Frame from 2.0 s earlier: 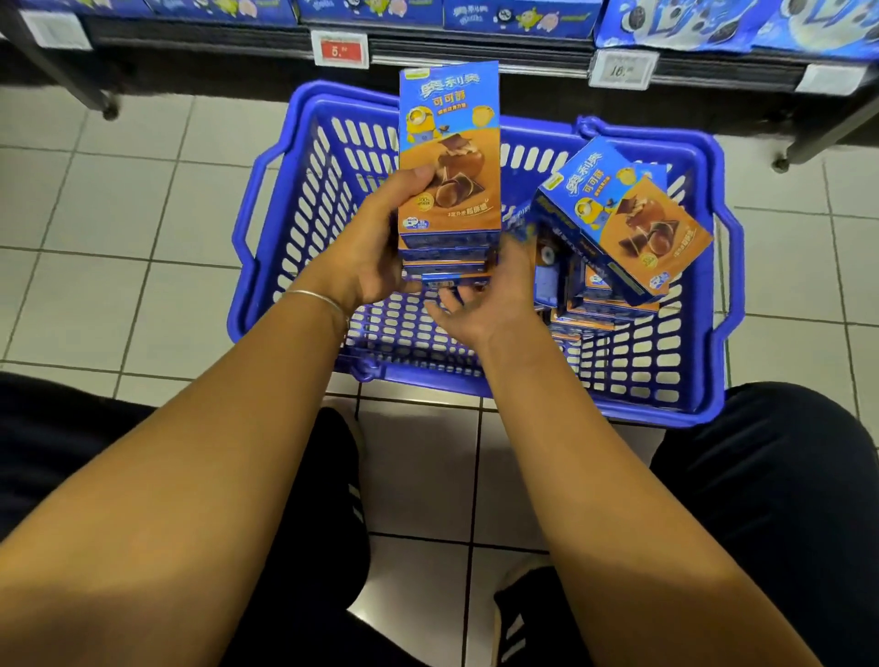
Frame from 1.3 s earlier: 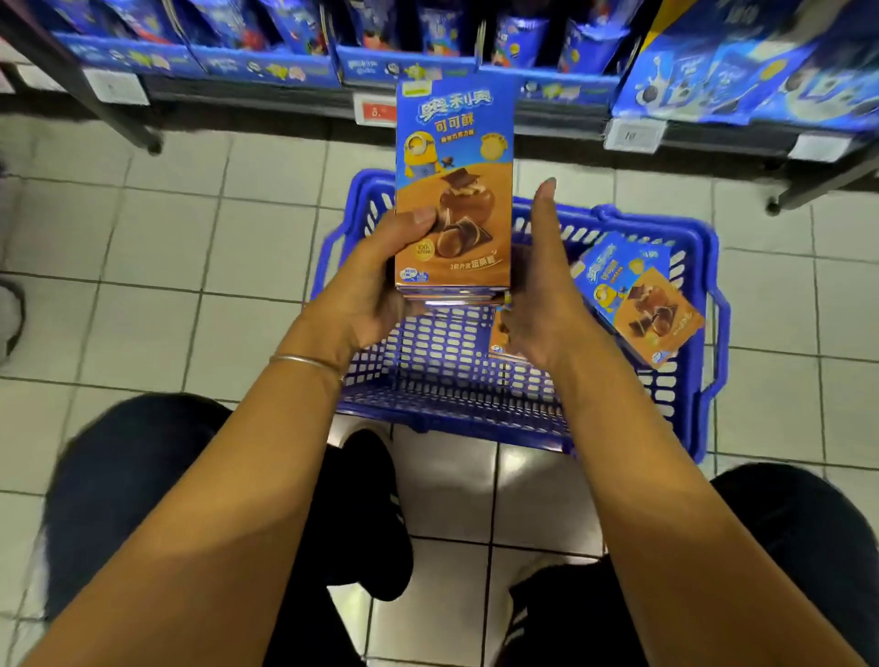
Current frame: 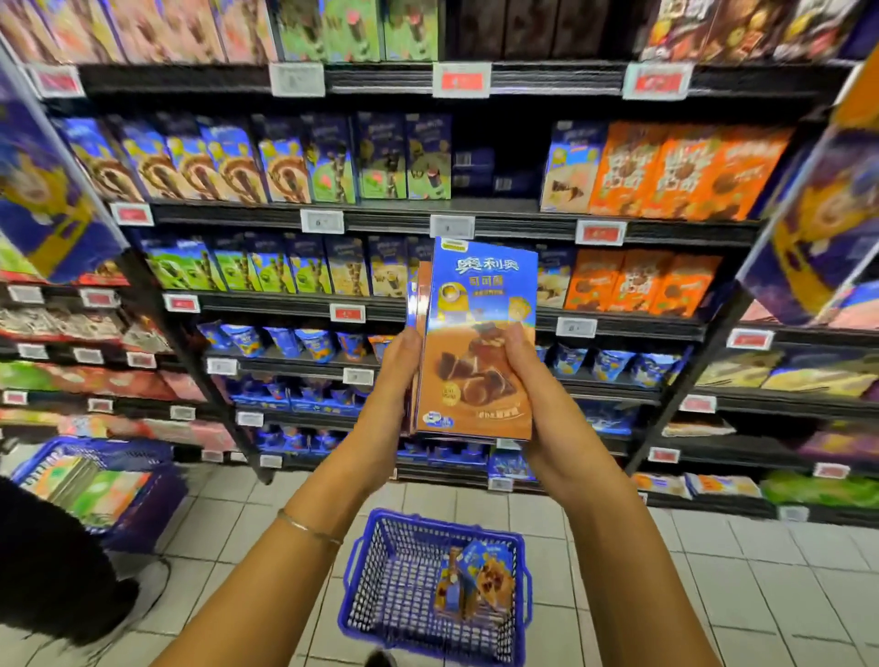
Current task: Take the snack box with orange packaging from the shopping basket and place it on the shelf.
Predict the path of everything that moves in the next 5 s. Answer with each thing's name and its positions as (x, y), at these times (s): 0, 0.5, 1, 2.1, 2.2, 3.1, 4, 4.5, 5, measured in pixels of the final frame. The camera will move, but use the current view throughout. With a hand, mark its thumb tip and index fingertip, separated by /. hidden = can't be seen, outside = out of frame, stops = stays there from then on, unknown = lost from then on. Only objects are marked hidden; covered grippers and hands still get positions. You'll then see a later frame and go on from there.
blue and orange Oreo box: (478, 340) (414, 190) (411, 34) outside outside outside outside stops
blue and orange Oreo box: (422, 323) (373, 165) (361, 22) outside outside outside outside outside outside
blue and orange Oreo box: hidden hidden (359, 36) hidden hidden hidden outside (450, 28) (446, 25)
left hand: (425, 328)/(450, 332) (375, 194)/(409, 215) (374, 46)/(400, 87) outside outside outside outside/(451, 7) outside/(429, 16) outside/(418, 8)
right hand: (498, 329)/(457, 335) (433, 173)/(406, 206) (426, 11)/(404, 45) outside (523, 1)/(529, 14) outside/(507, 1) outside/(487, 7) outside outside

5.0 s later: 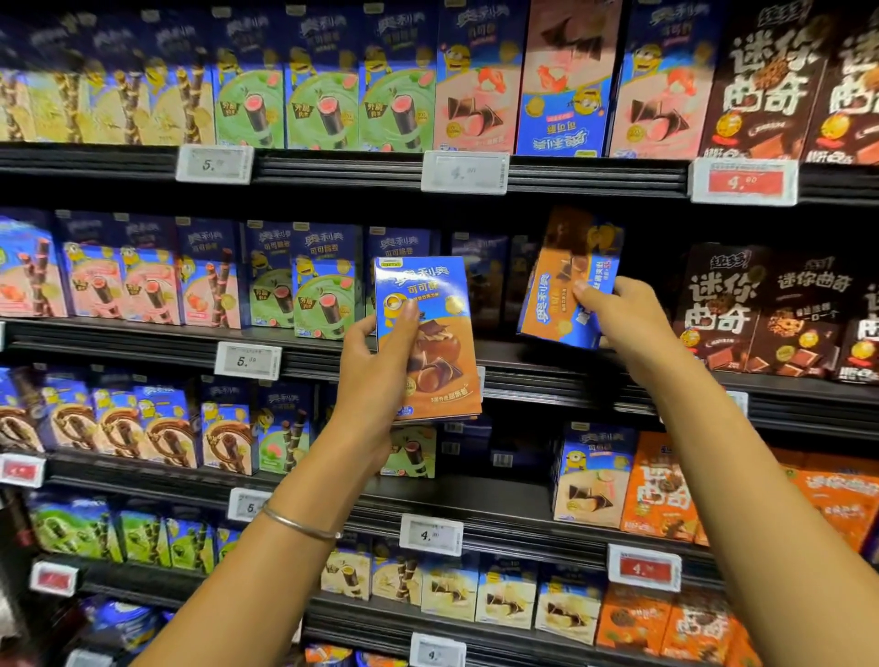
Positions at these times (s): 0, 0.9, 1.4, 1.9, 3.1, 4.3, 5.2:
blue and orange Oreo box: (571, 279) (541, 285) (533, 283) (533, 283) (553, 280) stops
blue and orange Oreo box: (427, 338) (427, 354) (431, 353) (442, 352) (594, 276) (593, 293) (593, 289)
blue and orange Oreo box: hidden hidden hidden hidden (461, 331) (438, 333) (472, 338)
left hand: (412, 305)/(397, 313) (413, 319)/(404, 334) (416, 320)/(408, 333) (427, 318)/(420, 334) (457, 306)/(425, 298) (427, 317)/(397, 302) (460, 320)/(440, 304)
right hand: (574, 281)/(570, 290) (551, 304)/(569, 270) (545, 286)/(569, 270) (543, 292)/(553, 305) (581, 299)/(629, 265) (585, 308)/(637, 233) (608, 267)/(608, 226)

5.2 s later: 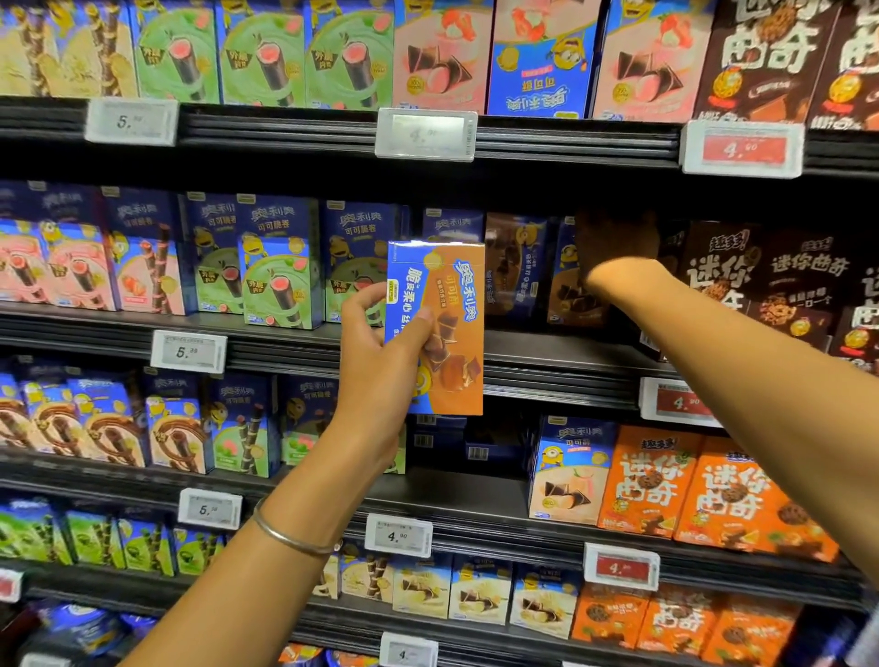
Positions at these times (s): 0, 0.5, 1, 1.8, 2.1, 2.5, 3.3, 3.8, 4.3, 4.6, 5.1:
blue and orange Oreo box: (574, 272) (568, 270) (599, 268) (599, 268) (599, 268) (599, 268) (599, 268) hidden hidden hidden hidden
blue and orange Oreo box: (435, 327) (463, 331) (535, 346) (500, 275) (480, 272) (462, 266) (452, 266) hidden hidden hidden hidden
left hand: (423, 307)/(399, 288) (444, 309)/(425, 289) (519, 323)/(497, 306) (484, 270)/(456, 257) (467, 281)/(446, 255) (443, 241)/(425, 261) (417, 221)/(421, 245) outside outside outside outside
right hand: (591, 248)/(592, 203) (564, 261)/(575, 222) (652, 283)/(712, 267) (515, 283)/(545, 233) (489, 279)/(531, 275) (491, 278)/(490, 278) (491, 287)/(493, 278) outside outside outside outside

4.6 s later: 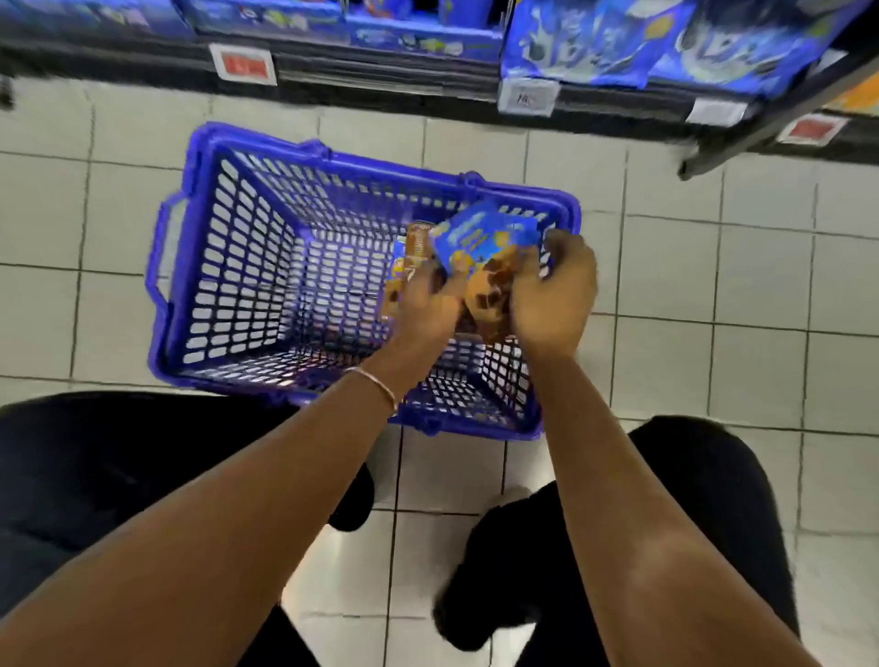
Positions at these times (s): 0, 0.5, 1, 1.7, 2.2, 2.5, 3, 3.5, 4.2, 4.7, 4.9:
blue and orange Oreo box: (488, 268) (513, 266) (515, 260) (509, 248) (449, 226) (420, 224) (400, 163) hidden hidden hidden hidden
blue and orange Oreo box: (519, 234) (496, 330) (484, 321) (483, 318) (438, 315) (420, 312) (400, 305) hidden hidden hidden hidden
blue and orange Oreo box: hidden (491, 339) (486, 335) (480, 329) (450, 319) (461, 312) (449, 316) hidden hidden hidden hidden
stack of blue and orange Oreo boxes: hidden (484, 351) (469, 340) (476, 342) (456, 329) (448, 328) (445, 335) hidden hidden hidden hidden
left hand: (458, 269)/(460, 268) (492, 244)/(517, 274) (502, 243)/(509, 263) (481, 236)/(520, 256) (404, 222)/(467, 231) (384, 221)/(446, 224) (349, 150)/(459, 189) unknown
right hand: (530, 252)/(538, 244) (533, 318)/(536, 329) (495, 320)/(491, 312) (513, 292)/(477, 285) (482, 276)/(461, 278) (477, 275)/(484, 271) (469, 242)/(466, 244) unknown

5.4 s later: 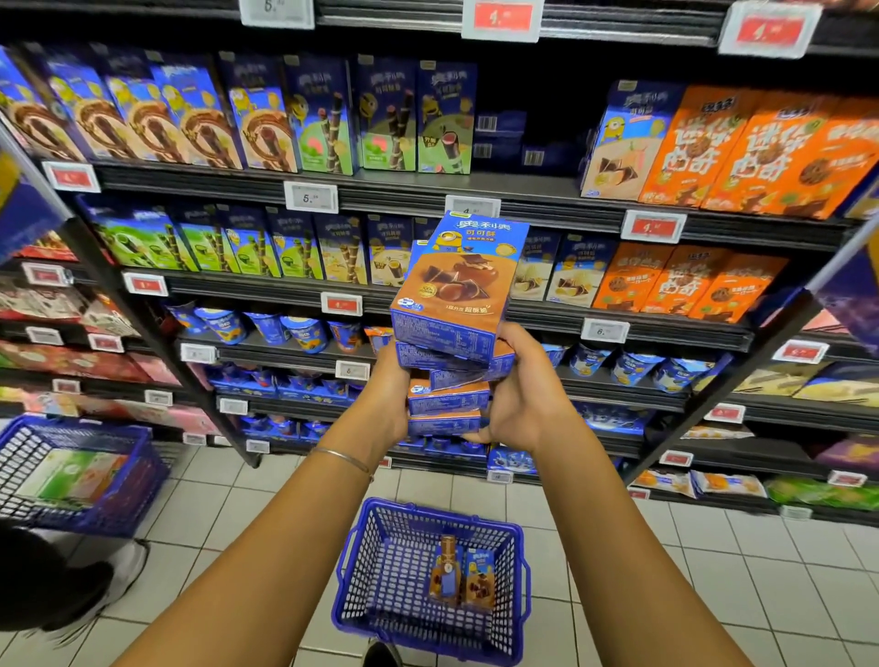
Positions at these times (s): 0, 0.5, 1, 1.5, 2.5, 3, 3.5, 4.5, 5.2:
blue and orange Oreo box: (460, 279) (454, 234) (481, 172) (520, 100) (582, 16) outside outside outside outside
blue and orange Oreo box: (442, 360) (433, 309) (465, 250) (504, 184) (513, 102) (540, 59) (533, 56) (533, 65) (529, 49)
blue and orange Oreo box: (477, 371) (465, 324) (494, 267) (534, 206) (539, 167) (544, 138) (548, 137) (543, 146) (523, 151)
stack of blue and orange Oreo boxes: (449, 410) (437, 358) (467, 305) (516, 250) (540, 216) (549, 190) (542, 189) (540, 191) (544, 207)
left hand: (426, 327)/(454, 350) (424, 289)/(441, 306) (441, 225)/(469, 247) (472, 166)/(518, 192) (484, 114)/(537, 165) (498, 86)/(546, 140) (498, 81)/(527, 144) (494, 91)/(533, 149) (491, 121)/(539, 161)
right hand: (479, 328)/(454, 350) (500, 226)/(470, 264) (500, 131)/(479, 156) (566, 37)/(549, 78) outside outside outside outside (540, 10)/(533, 16)

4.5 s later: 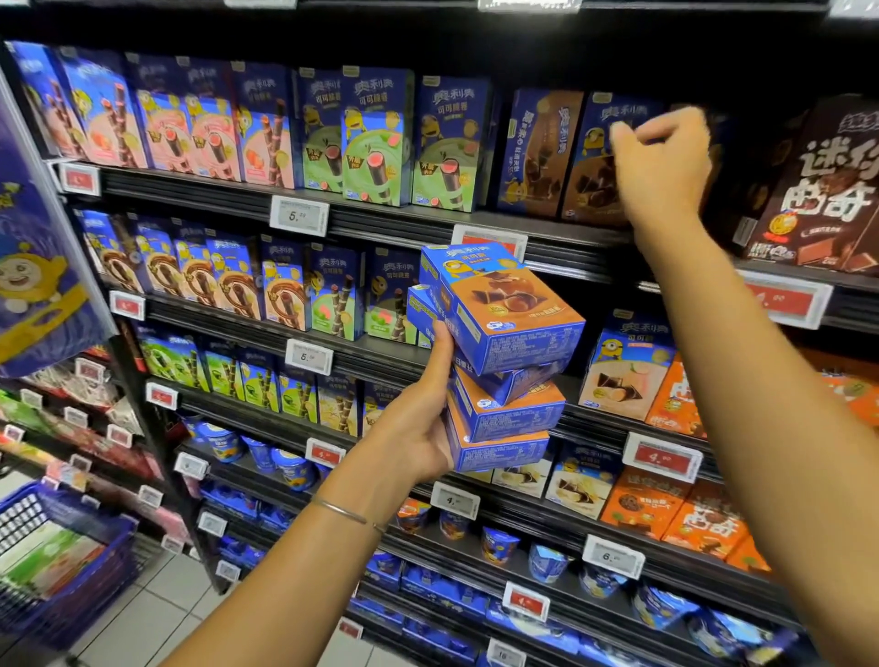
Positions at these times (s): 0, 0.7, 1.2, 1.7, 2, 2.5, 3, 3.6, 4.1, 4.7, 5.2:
blue and orange Oreo box: (503, 303) (495, 292) (677, 165) (670, 166) (682, 170) (683, 168) (680, 167) (674, 171) (677, 172) (667, 168) (684, 166)
blue and orange Oreo box: (508, 378) (489, 377) (511, 342) (513, 338) (518, 338) (521, 340) (518, 340) (533, 342) (528, 343) (536, 341) (538, 365)
stack of blue and orange Oreo boxes: (500, 425) (504, 441) (523, 441) (523, 433) (529, 436) (530, 438) (526, 434) (538, 432) (533, 433) (538, 433) (523, 463)
left hand: (455, 325)/(504, 374) (454, 348)/(509, 385) (474, 343)/(532, 375) (475, 334)/(532, 373) (477, 334)/(536, 374) (479, 335)/(535, 373) (477, 334)/(527, 369) (494, 334)/(538, 370) (492, 337)/(534, 375) (492, 334)/(536, 371) (482, 351)/(526, 379)
right hand: (621, 127)/(637, 133) (504, 265)/(502, 265) (686, 157)/(733, 135) (659, 184)/(725, 100) (672, 179)/(708, 107) (675, 175)/(713, 87) (671, 183)/(699, 83) (635, 152)/(661, 97) (667, 152)/(688, 86) (675, 139)/(694, 103) (518, 319)/(534, 291)

